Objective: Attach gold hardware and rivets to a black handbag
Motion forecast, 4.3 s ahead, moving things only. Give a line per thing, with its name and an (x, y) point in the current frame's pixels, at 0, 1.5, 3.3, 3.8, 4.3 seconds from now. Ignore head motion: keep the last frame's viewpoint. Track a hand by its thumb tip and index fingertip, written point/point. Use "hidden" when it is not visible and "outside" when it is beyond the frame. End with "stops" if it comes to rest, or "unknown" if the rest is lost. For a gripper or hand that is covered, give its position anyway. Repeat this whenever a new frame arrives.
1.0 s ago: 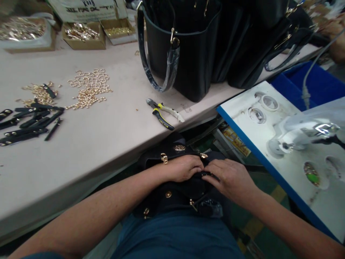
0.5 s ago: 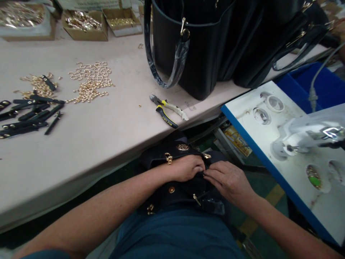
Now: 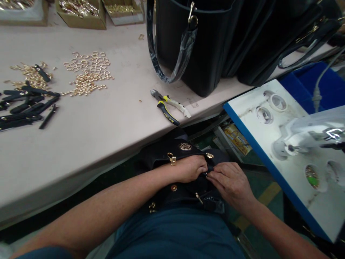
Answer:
black handbag with gold emblem: (182, 181) (182, 179) hidden (175, 173) (177, 175)
left hand: (207, 170)/(205, 176) (212, 186)/(208, 183) unknown
right hand: (210, 176)/(209, 176) (211, 181)/(210, 181) (129, 98)/(133, 103) (140, 101)/(144, 103) (201, 175)/(203, 183)

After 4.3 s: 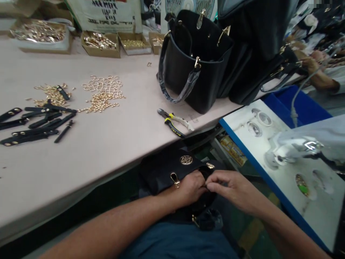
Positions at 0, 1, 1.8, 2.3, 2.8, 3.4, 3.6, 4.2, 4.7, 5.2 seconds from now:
black handbag with gold emblem: (182, 186) (189, 191) (187, 192) (187, 192) (187, 188) (205, 186) (201, 184) (192, 193) (195, 191) (199, 193)
left hand: (210, 189)/(207, 191) (217, 195)/(211, 195) (218, 195)/(211, 196) (215, 196)/(211, 195) (214, 193)/(212, 193) (205, 164)/(202, 152) (187, 169)/(185, 146) (160, 191)/(162, 162) (167, 190)/(163, 163) (168, 185)/(164, 160)
right hand: (207, 184)/(208, 191) (215, 190)/(215, 195) (216, 190)/(216, 198) (217, 195)/(217, 201) (215, 193)/(214, 193) (230, 189)/(226, 188) (232, 191)/(229, 191) (229, 199)/(223, 197) (231, 192)/(238, 175) (235, 202)/(237, 215)

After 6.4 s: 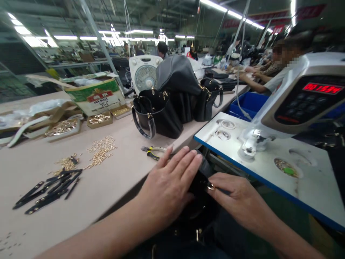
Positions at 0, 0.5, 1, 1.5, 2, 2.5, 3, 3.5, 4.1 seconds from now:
black handbag with gold emblem: (193, 205) (184, 197) (192, 208) (211, 208) (206, 217) (229, 249) (316, 229) (252, 212) (251, 179)
left hand: (194, 187)/(198, 158) (178, 155)/(180, 156) (178, 166)/(184, 170) (200, 179)/(207, 182) (203, 191)/(217, 194) (229, 240)/(234, 227) (298, 230)/(340, 206) (278, 219)/(277, 200) (259, 158)/(250, 162)
right hand: (208, 187)/(211, 201) (202, 169)/(194, 157) (211, 187)/(211, 189) (227, 194)/(228, 202) (223, 216)/(219, 186) outside (313, 229)/(326, 218) (258, 200)/(264, 196) (251, 153)/(252, 155)

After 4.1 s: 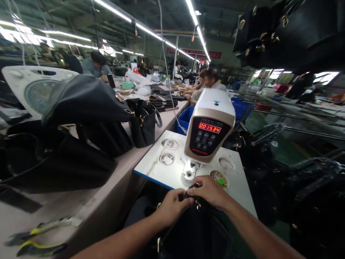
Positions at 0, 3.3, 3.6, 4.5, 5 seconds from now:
black handbag with gold emblem: (191, 232) (193, 211) (194, 214) (188, 212) (189, 212)
left hand: (196, 198)/(191, 200) (192, 178)/(187, 178) stops
right hand: (189, 190)/(192, 190) (199, 176)/(199, 181) (201, 179)/(200, 181) (198, 178)/(197, 179) (196, 176)/(196, 177)

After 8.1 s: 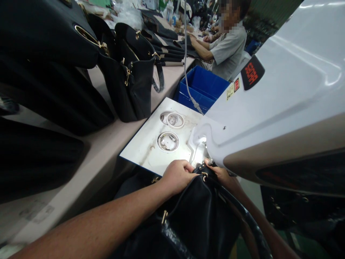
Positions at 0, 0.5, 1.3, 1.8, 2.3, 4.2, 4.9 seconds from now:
black handbag with gold emblem: (195, 219) (195, 218) outside outside outside outside outside
left hand: (202, 178)/(193, 175) (202, 178)/(194, 175) (211, 250)/(205, 223) outside/(151, 248) outside outside outside

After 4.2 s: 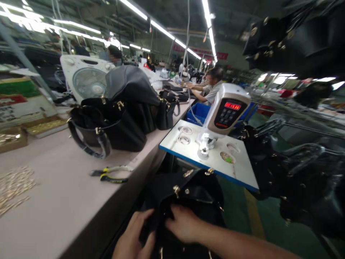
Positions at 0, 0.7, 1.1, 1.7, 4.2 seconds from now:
black handbag with gold emblem: (186, 209) (190, 204) (189, 201) (188, 200) (196, 227)
left hand: (150, 230)/(154, 215) (158, 214)/(159, 208) (160, 208)/(162, 206) (159, 204)/(161, 206) (170, 219)/(171, 216)
right hand: (168, 220)/(165, 211) (167, 205)/(163, 201) (167, 201)/(160, 201) (168, 198)/(162, 201) (194, 211)/(184, 202)

